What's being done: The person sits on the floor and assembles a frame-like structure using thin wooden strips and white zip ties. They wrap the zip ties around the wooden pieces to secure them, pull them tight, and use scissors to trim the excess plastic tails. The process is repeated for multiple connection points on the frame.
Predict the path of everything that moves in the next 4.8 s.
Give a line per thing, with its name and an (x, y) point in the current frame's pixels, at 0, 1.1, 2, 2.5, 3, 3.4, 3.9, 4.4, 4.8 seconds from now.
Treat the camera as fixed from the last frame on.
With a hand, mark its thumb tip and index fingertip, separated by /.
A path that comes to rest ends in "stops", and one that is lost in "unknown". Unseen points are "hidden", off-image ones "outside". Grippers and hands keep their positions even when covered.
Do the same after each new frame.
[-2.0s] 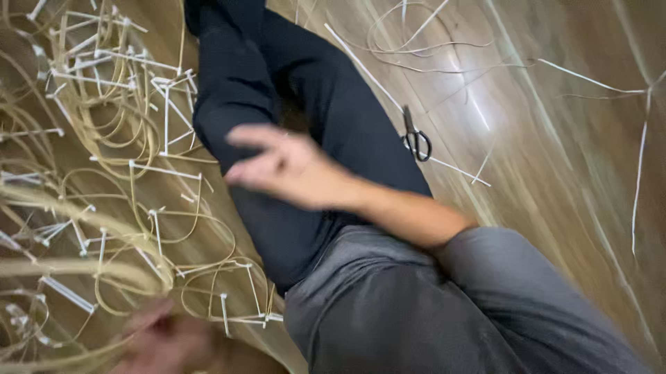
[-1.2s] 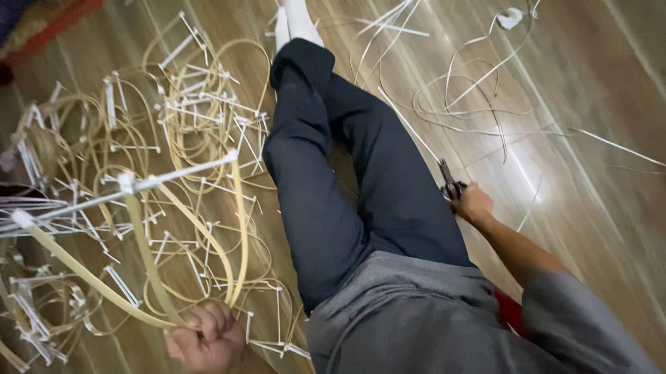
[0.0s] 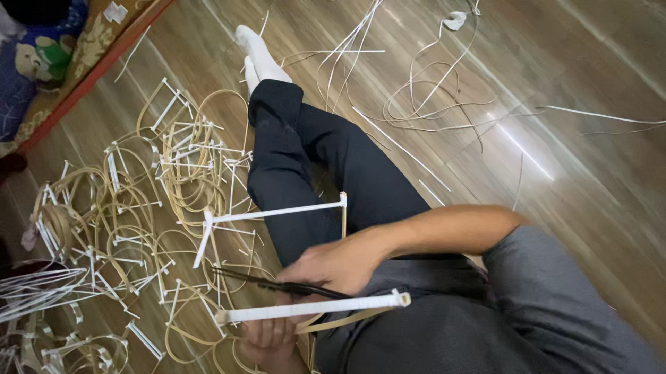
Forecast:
black scissors: (291, 288) (320, 161) (423, 162) hidden hidden hidden hidden hidden hidden
bunch of curved wooden strip frames with white ties: (302, 301) (163, 291) (220, 273) (256, 271) (254, 249) (256, 265) (277, 257) stops
left hand: (239, 321)/(253, 342) (195, 340)/(204, 357) (204, 314)/(210, 316) (256, 281)/(252, 261) (260, 263)/(261, 250) (253, 279)/(265, 276) (278, 270)/(284, 273) stops
right hand: (302, 315)/(286, 304) (311, 192)/(315, 204) (412, 164)/(427, 171) (433, 202)/(435, 197) (338, 143)/(323, 123) (257, 251)/(227, 261) (280, 245)/(262, 246) (276, 242)/(268, 245) (276, 241)/(272, 245)

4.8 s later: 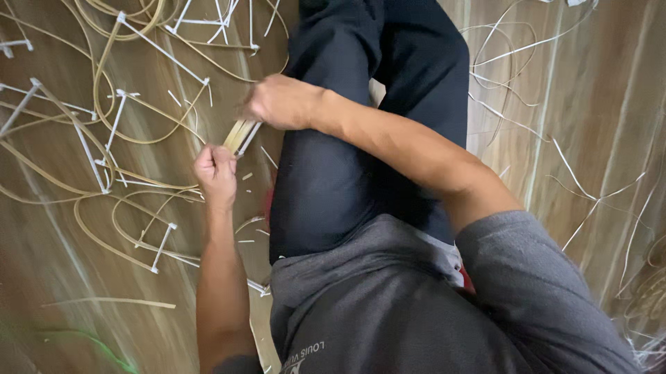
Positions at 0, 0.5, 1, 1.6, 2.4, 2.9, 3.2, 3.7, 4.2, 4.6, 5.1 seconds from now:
bunch of curved wooden strip frames with white ties: (240, 135) (228, 134) (241, 153) (242, 148) (245, 137) (248, 137) (246, 131) (250, 131) (244, 125) stops
left hand: (221, 146)/(228, 158) (204, 145)/(202, 141) (133, 158)/(107, 137) (230, 152)/(231, 142) (226, 144)/(233, 155) (230, 142)/(237, 155) (235, 137)/(242, 147) (240, 139)/(247, 146) (232, 134)/(239, 140) (224, 125)/(232, 135) (230, 130)/(240, 134)
right hand: (250, 117)/(240, 117) (252, 134)/(250, 129) (255, 142)/(262, 140) (258, 147)/(251, 146) (261, 133)/(234, 126) (260, 128)/(243, 125) (260, 122)/(253, 120) (269, 133)/(244, 123) (260, 128)/(238, 120) (249, 122)/(228, 110) (253, 123)/(238, 116)

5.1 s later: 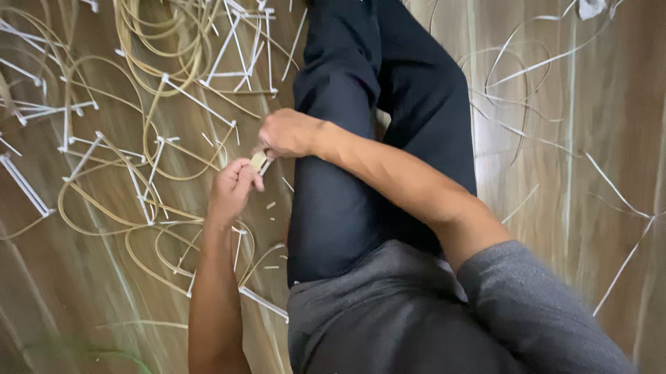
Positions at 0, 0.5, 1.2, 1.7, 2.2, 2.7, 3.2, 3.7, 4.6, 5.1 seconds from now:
bunch of curved wooden strip frames with white ties: (259, 162) (260, 156) (261, 156) (265, 157) (234, 161) (132, 176) (181, 143) (205, 135) (206, 145) (208, 147)
long white plastic tie strip: hidden hidden hidden hidden hidden hidden hidden hidden (421, 63) (592, 42)
left hand: (251, 167)/(259, 171) (252, 159)/(258, 166) (257, 158)/(261, 168) (257, 160)/(263, 168) (222, 157)/(229, 168) (57, 277)/(100, 284) (126, 210)/(152, 223) (174, 192)/(186, 202) (186, 190)/(187, 202) (167, 201)/(181, 210)
right hand: (269, 160)/(257, 155) (270, 156)/(256, 151) (272, 155)/(253, 148) (275, 158)/(259, 152) (247, 162)/(227, 146) (447, 68)/(446, 64) (490, 133)/(493, 129) (439, 99)/(446, 87) (419, 75)/(421, 71) (584, 53)/(573, 58)

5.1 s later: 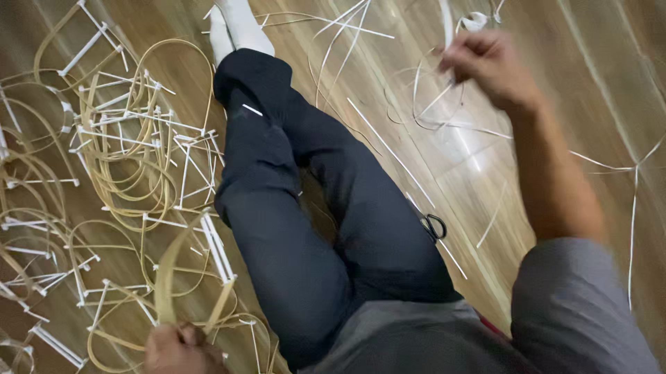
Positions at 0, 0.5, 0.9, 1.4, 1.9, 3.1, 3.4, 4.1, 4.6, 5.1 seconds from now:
bunch of curved wooden strip frames with white ties: (185, 268) (154, 293) (216, 299) (224, 284) (114, 322) (220, 327) (303, 316) (276, 306) (286, 294) (287, 290)
long white plastic tie strip: (448, 42) (414, 176) (367, 361) (384, 295) (281, 310) (338, 336) (349, 372) (433, 331) (404, 304) (407, 298)
left hand: (167, 331)/(180, 334) (135, 372)/outside outside (220, 363)/(233, 370) (98, 373)/outside outside (285, 373)/outside (238, 372)/outside (244, 357)/(260, 371) (249, 353)/(266, 362)
right hand: (447, 53)/(442, 59) (559, 249)/(553, 227) outside outside (408, 277)/(406, 271) (451, 253)/(442, 218) outside outside outside (314, 373)/(310, 371)

